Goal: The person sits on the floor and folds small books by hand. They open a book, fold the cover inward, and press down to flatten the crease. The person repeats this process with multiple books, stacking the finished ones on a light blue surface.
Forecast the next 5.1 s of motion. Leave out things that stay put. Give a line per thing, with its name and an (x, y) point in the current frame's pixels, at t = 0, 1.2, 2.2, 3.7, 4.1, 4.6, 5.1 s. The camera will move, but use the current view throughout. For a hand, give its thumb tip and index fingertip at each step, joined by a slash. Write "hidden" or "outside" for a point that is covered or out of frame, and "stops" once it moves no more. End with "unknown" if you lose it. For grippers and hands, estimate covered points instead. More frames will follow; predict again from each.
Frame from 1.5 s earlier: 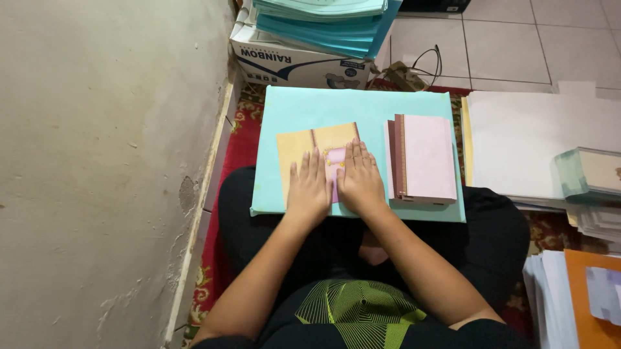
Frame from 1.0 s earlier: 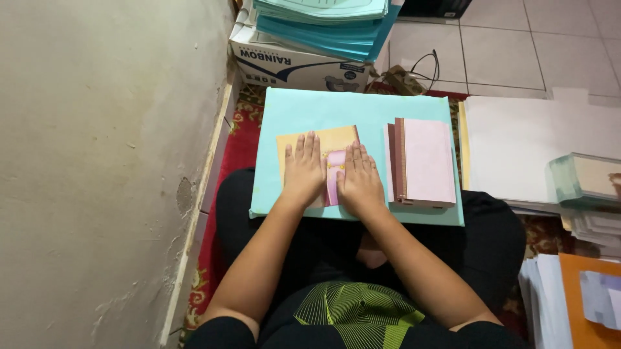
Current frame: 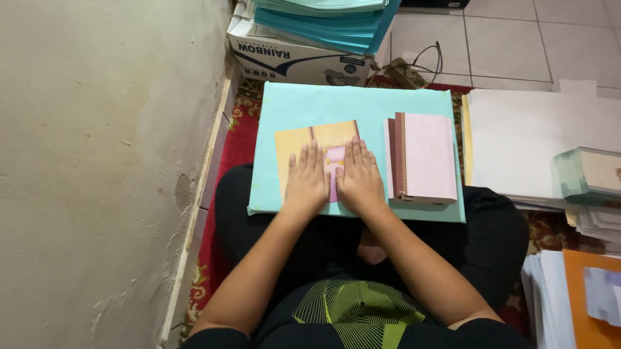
gold and magenta folding card with pale pink reverse: (428, 157) (428, 157) (427, 155) (349, 145) (327, 149) (322, 145) (326, 164)
gold and magenta folding card with pale pink reverse: hidden hidden hidden (411, 123) (417, 126) (422, 129) (428, 148)
left hand: (330, 173)/(320, 149) (327, 161)/(319, 138) (331, 173)/(322, 147) (304, 160)/(304, 158) (289, 158)/(290, 162) (282, 154)/(285, 158) (293, 169)/(278, 148)
right hand: (338, 170)/(348, 144) (337, 170)/(348, 146) (397, 166)/(422, 156) (416, 156)/(410, 160) (382, 158)/(378, 162) (444, 138)/(454, 133) (455, 149)/(456, 144)

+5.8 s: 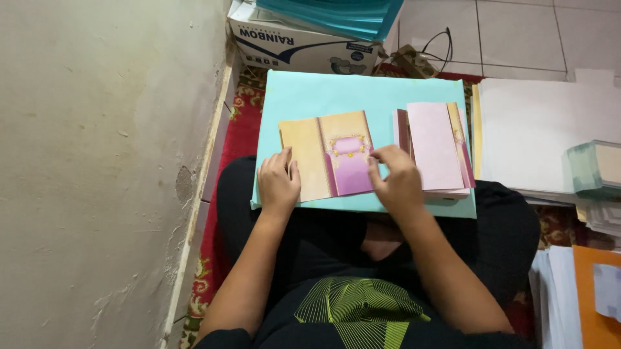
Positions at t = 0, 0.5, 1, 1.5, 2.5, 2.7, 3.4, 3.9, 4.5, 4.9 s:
left hand: (294, 163)/(290, 149) (294, 163)/(288, 145) (315, 163)/(302, 142) (310, 162)/(301, 142) (310, 164)/(299, 143) (315, 165)/(311, 143) (324, 143)/(318, 122) (323, 147)/(323, 124) (334, 175)/(333, 148) (326, 139)/(317, 119)
right hand: (370, 159)/(369, 158) (326, 173)/(330, 152) (321, 162)/(318, 138) (317, 159)/(314, 132) (337, 157)/(343, 135) (339, 157)/(346, 134) (343, 169)/(358, 145) (334, 163)/(349, 137) (336, 152)/(350, 125) (334, 153)/(350, 127)

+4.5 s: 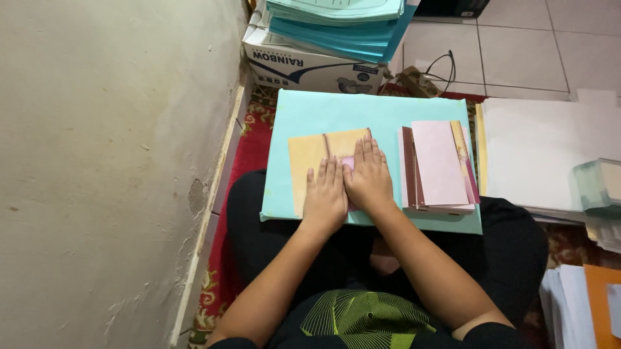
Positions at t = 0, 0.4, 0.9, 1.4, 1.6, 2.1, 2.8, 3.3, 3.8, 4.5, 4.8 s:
left hand: (343, 190)/(342, 163) (335, 155)/(327, 136) (319, 156)/(319, 132) (326, 156)/(323, 138) (326, 155)/(323, 137) (344, 191)/(336, 165) (346, 190)/(335, 163) (340, 172)/(330, 149) (331, 154)/(323, 135) (326, 156)/(322, 136) (324, 155)/(322, 135)
right hand: (345, 168)/(359, 142) (343, 168)/(358, 144) (333, 190)/(330, 168) (335, 158)/(338, 137) (349, 171)/(359, 148) (353, 179)/(364, 152) stops

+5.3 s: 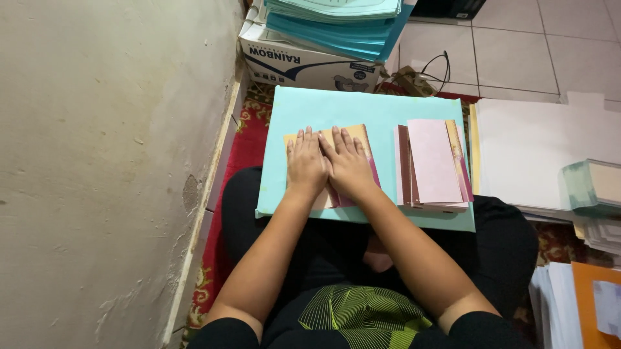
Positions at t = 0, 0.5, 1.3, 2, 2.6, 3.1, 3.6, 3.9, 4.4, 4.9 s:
left hand: (320, 156)/(317, 133) (319, 154)/(317, 134) (337, 144)/(323, 124) (338, 178)/(332, 155) (333, 160)/(324, 137) (332, 161)/(325, 137) (333, 160)/(325, 137) (332, 160)/(328, 137) (332, 164)/(327, 139) (330, 164)/(326, 142)
right hand: (324, 159)/(319, 137) (349, 171)/(353, 148) (350, 171)/(354, 148) (351, 170)/(355, 147) (343, 172)/(350, 149) (338, 155)/(348, 134) (349, 183)/(363, 157) stops

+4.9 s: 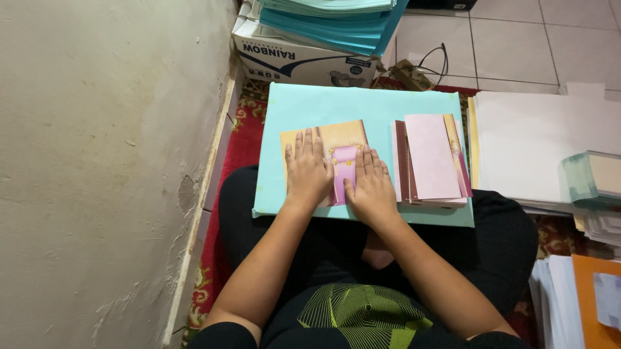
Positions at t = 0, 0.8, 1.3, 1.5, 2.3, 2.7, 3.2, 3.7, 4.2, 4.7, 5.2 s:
gold and magenta folding card with pale pink reverse: (437, 156) (437, 156) (437, 156) (437, 156) (437, 156) (437, 156) (431, 158) (432, 158) (365, 167) (331, 167) (327, 165)
left hand: (325, 162)/(321, 139) (322, 159)/(316, 140) (330, 166)/(316, 142) (342, 196)/(335, 167) (337, 172)/(327, 147) (331, 173)/(328, 149) (330, 175)/(327, 150) (330, 177)/(327, 152) (337, 172)/(329, 156) (298, 173)/(292, 150) (304, 171)/(295, 159)
right hand: (344, 181)/(358, 154) (324, 153)/(323, 132) (348, 191)/(351, 160) (348, 190)/(351, 159) (348, 192)/(352, 161) (377, 188)/(377, 172) (418, 187)/(453, 171) (416, 186)/(450, 160) (343, 203)/(335, 189) (343, 187)/(345, 165) (342, 189)/(349, 166)

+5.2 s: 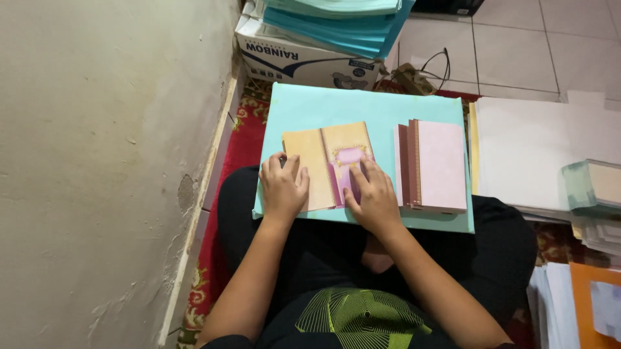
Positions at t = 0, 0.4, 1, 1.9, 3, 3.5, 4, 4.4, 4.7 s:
left hand: (306, 171)/(297, 159) (319, 174)/(299, 154) (317, 173)/(298, 153) (340, 185)/(331, 160) (327, 180)/(316, 155) (323, 181)/(314, 154) (332, 159)/(322, 135) (321, 150)/(309, 125) (311, 146)/(305, 125)
right hand: (344, 190)/(351, 168) (331, 194)/(323, 170) (345, 167)/(350, 145) (343, 168)/(350, 144) (341, 169)/(349, 146) (326, 151)/(330, 130) (343, 171)/(353, 147) (326, 177)/(330, 157) (318, 160)/(312, 135)

